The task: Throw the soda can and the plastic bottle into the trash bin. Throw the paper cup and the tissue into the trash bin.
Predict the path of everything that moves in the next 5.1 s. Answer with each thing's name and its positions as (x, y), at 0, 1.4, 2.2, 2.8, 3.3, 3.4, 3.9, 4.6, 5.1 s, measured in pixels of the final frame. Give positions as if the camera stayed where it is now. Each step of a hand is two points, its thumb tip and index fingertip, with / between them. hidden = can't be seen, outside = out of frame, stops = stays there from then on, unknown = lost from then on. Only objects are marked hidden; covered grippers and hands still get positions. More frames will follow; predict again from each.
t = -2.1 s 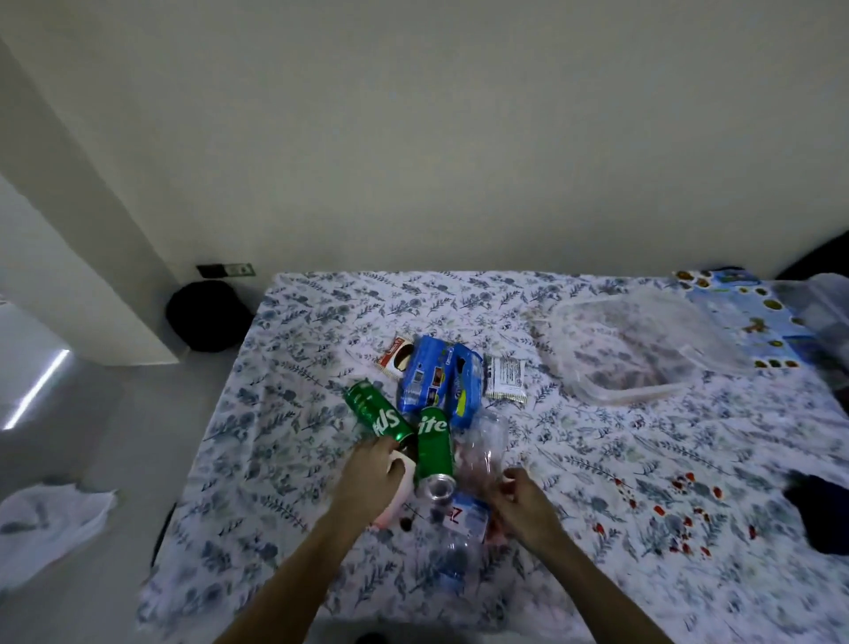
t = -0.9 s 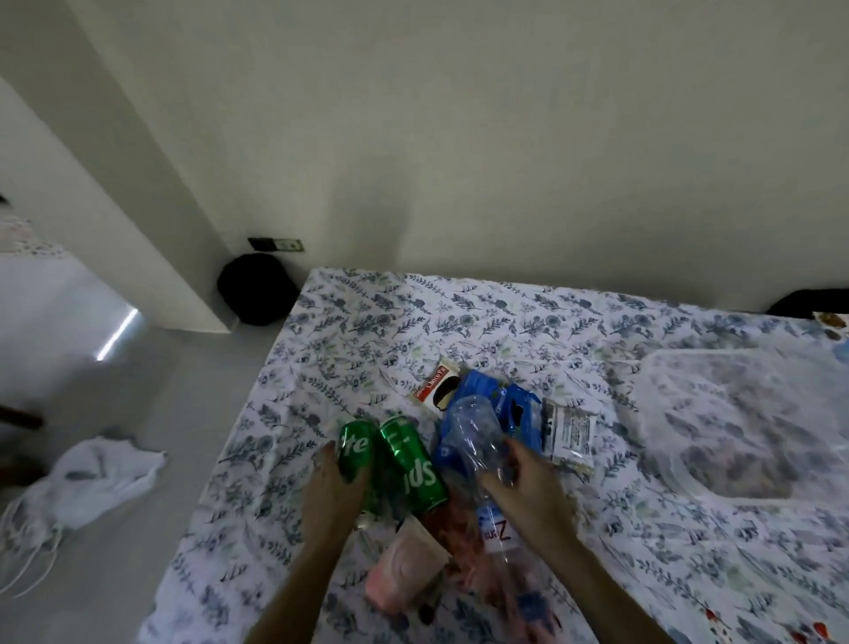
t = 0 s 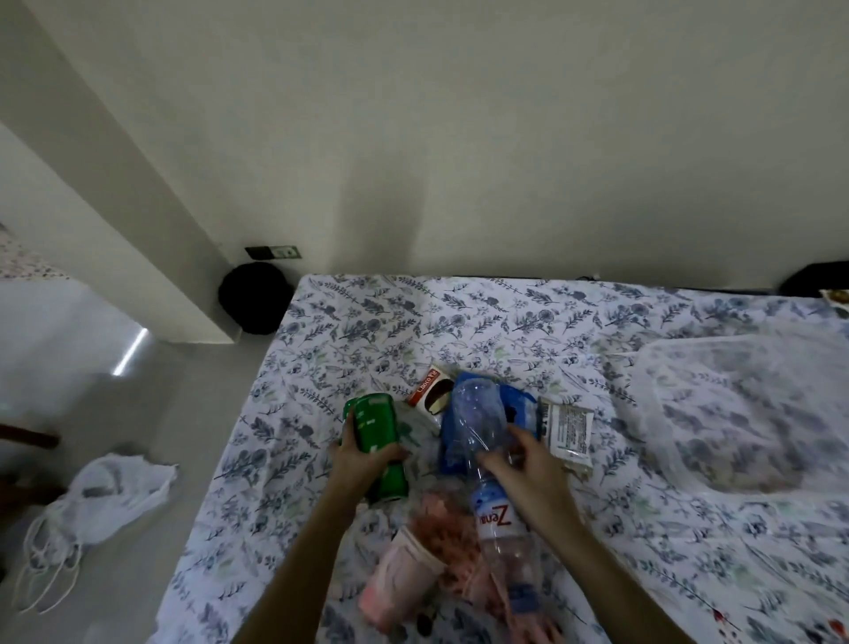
green Sprite can: (381, 445) (196, 557) hidden hidden hidden hidden hidden hidden hidden
clear plastic bottle: (494, 491) (231, 555) (234, 570) stops
pink paper cup: (401, 579) (401, 579) (401, 579) (401, 579) (399, 574) (386, 568) (345, 576) (365, 574) (260, 557)
crumpled pink tissue: (455, 547) (455, 547) (455, 547) (455, 547) (455, 547) (475, 556) (449, 538) (510, 566) (349, 494)
left hand: (410, 449)/(354, 413) (184, 544)/(191, 538) (142, 498)/(151, 497) (351, 548)/(349, 536) (405, 575)/(401, 510) (397, 563)/(393, 506) (348, 562)/(353, 530) (369, 557)/(369, 526) (242, 543)/(258, 510)
right hand: (477, 454)/(493, 424) (215, 519)/(226, 532) (134, 510)/(145, 502) (421, 558)/(428, 542) (522, 635)/(531, 587) (537, 617)/(542, 576) (428, 553)/(458, 503) (514, 594)/(531, 543) (346, 507)/(358, 471)

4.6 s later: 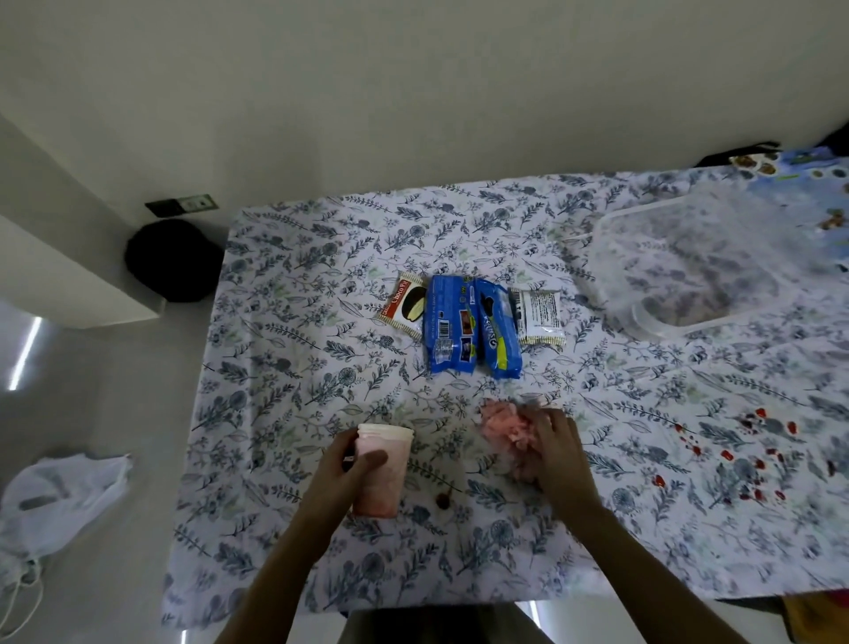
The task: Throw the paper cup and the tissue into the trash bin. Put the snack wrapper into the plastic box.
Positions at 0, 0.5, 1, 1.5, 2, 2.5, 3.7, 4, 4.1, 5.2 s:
pink paper cup: (381, 470) (273, 476) (62, 511) (170, 498) (134, 480) hidden hidden hidden hidden hidden
crumpled pink tissue: (511, 432) (351, 401) (114, 467) (180, 474) (133, 472) hidden hidden hidden hidden hidden
wide blue snack pack: (451, 323) (451, 323) (451, 323) (451, 323) (451, 323) (451, 323) (451, 321) (458, 315) (457, 315) (680, 262)
blue and yellow snack pack: (497, 328) (497, 328) (497, 328) (497, 328) (497, 328) (497, 328) (497, 328) (494, 318) (495, 317) (709, 260)
left hand: (384, 451)/(374, 429) (253, 463)/(257, 437) (52, 498)/(50, 487) (160, 489)/(163, 492) (120, 471)/(134, 464) (249, 411)/(259, 411) (447, 346)/(436, 304) (469, 342)/(442, 289) (469, 340)/(442, 289) (678, 275)/(674, 258)
right hand: (517, 454)/(525, 410) (350, 414)/(354, 380) (107, 472)/(123, 461) (178, 469)/(194, 464) (137, 451)/(150, 431) (322, 439)/(337, 411) (535, 420)/(549, 395) (480, 351)/(506, 315) (476, 351)/(501, 311) (700, 282)/(722, 253)

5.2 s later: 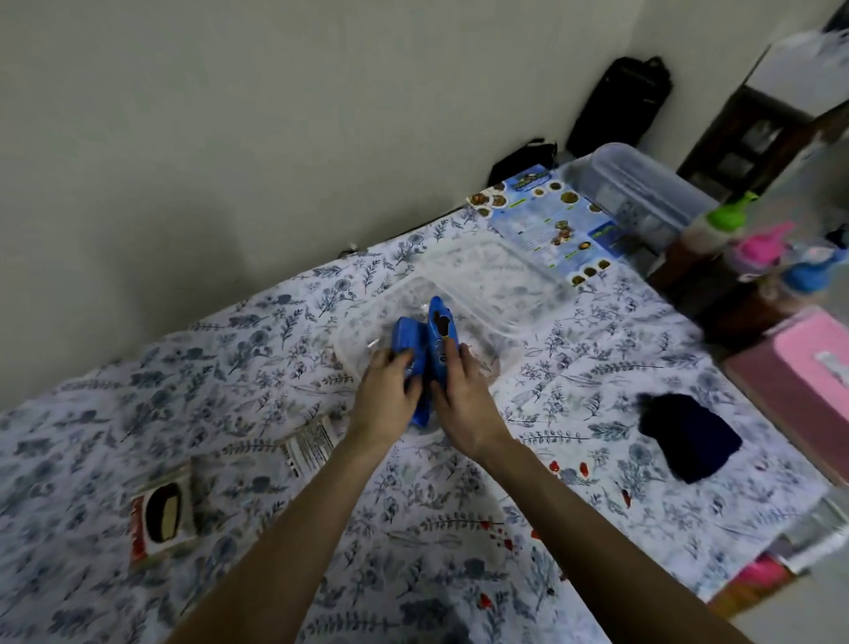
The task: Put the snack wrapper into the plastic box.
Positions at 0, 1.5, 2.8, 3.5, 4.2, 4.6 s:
wide blue snack pack: (411, 361) (412, 379) stops
red and white snack packet: (163, 515) (284, 393) (403, 342) stops
silver-white snack packet: (310, 449) (351, 369) hidden (468, 332) stops
clear plastic lid: (494, 280) (494, 280) (480, 307) (427, 343) (420, 343) (415, 330)
left hand: (416, 373)/(414, 350) (289, 393)/(292, 362) (369, 360)/(340, 349) (381, 369)/(344, 352) (384, 367)/(346, 348) (384, 343)/(343, 318)
right hand: (434, 377)/(448, 335) (351, 394)/(354, 344) (458, 359)/(465, 323) (441, 383)/(441, 347) (472, 330)/(494, 294) (469, 318)/(492, 282)

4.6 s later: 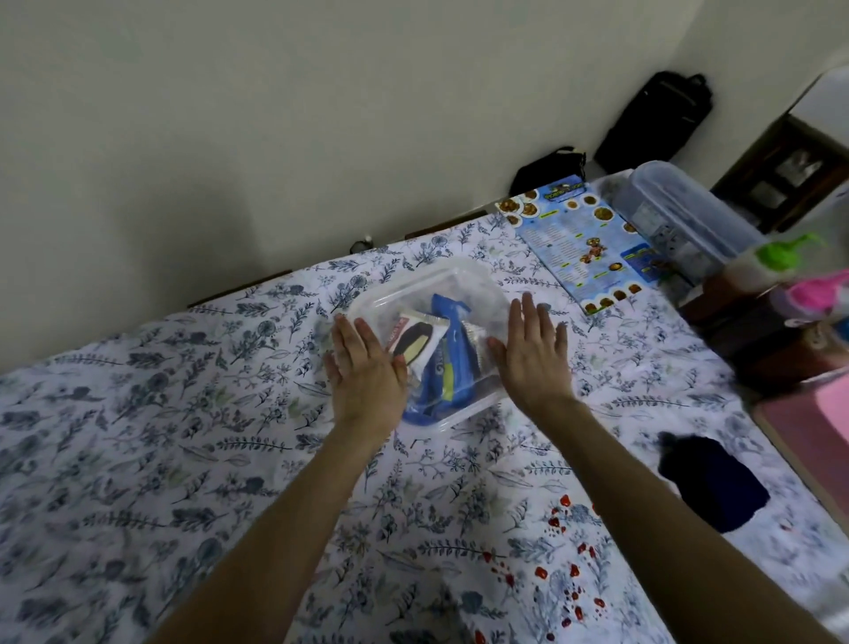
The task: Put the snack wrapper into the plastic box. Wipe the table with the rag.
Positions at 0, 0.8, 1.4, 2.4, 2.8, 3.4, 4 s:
clear plastic lid: (432, 341) (457, 339) stops
dark rag: (714, 481) (705, 473) (441, 593) outside outside outside outside
left hand: (399, 353)/(358, 321) (498, 480)/(509, 458) (321, 584)/(335, 548) outside outside outside outside
right hand: (492, 336)/(519, 300) (681, 495)/(719, 450) (431, 620)/(453, 541) outside outside outside outside

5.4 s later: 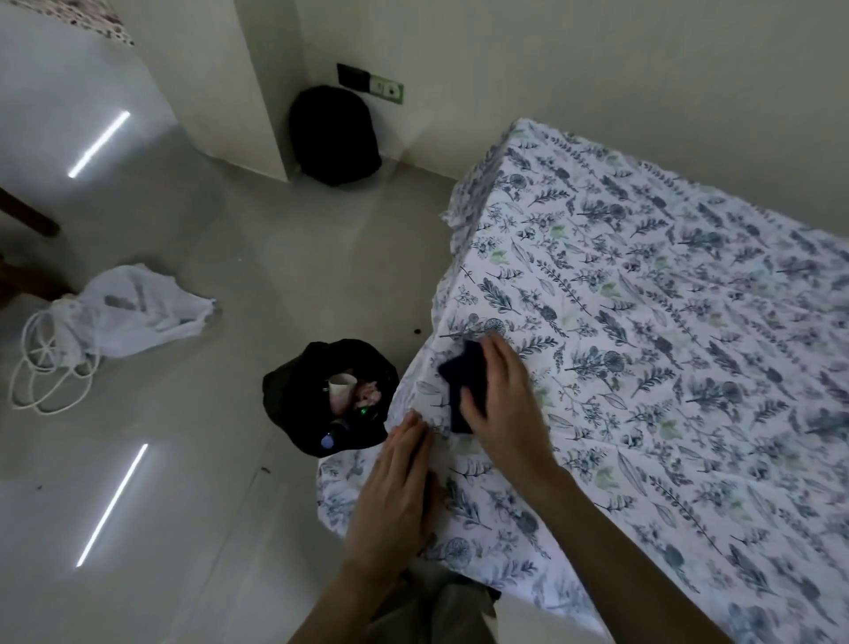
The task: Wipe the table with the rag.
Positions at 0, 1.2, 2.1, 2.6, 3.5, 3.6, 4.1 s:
dark rag: (466, 385) outside outside outside outside outside outside
left hand: (435, 470)/(430, 426) (789, 578)/(768, 540) outside/(832, 520) stops
right hand: (462, 384)/(485, 337) outside/(848, 597) outside outside outside outside outside

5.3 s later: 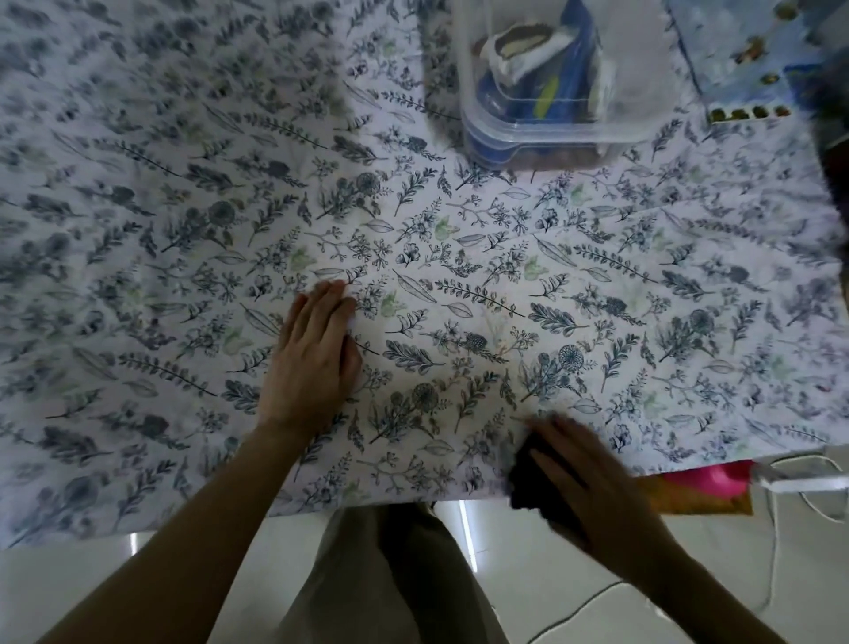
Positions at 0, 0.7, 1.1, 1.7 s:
dark rag: (541, 478) (488, 394) (511, 248) (491, 394)
left hand: (348, 337)/(345, 300) (318, 297)/(318, 267) (315, 288)/(312, 250) (320, 294)/(305, 252)
right hand: (539, 501)/(536, 436) (475, 424)/(486, 355) (496, 248)/(537, 214) (487, 432)/(488, 357)

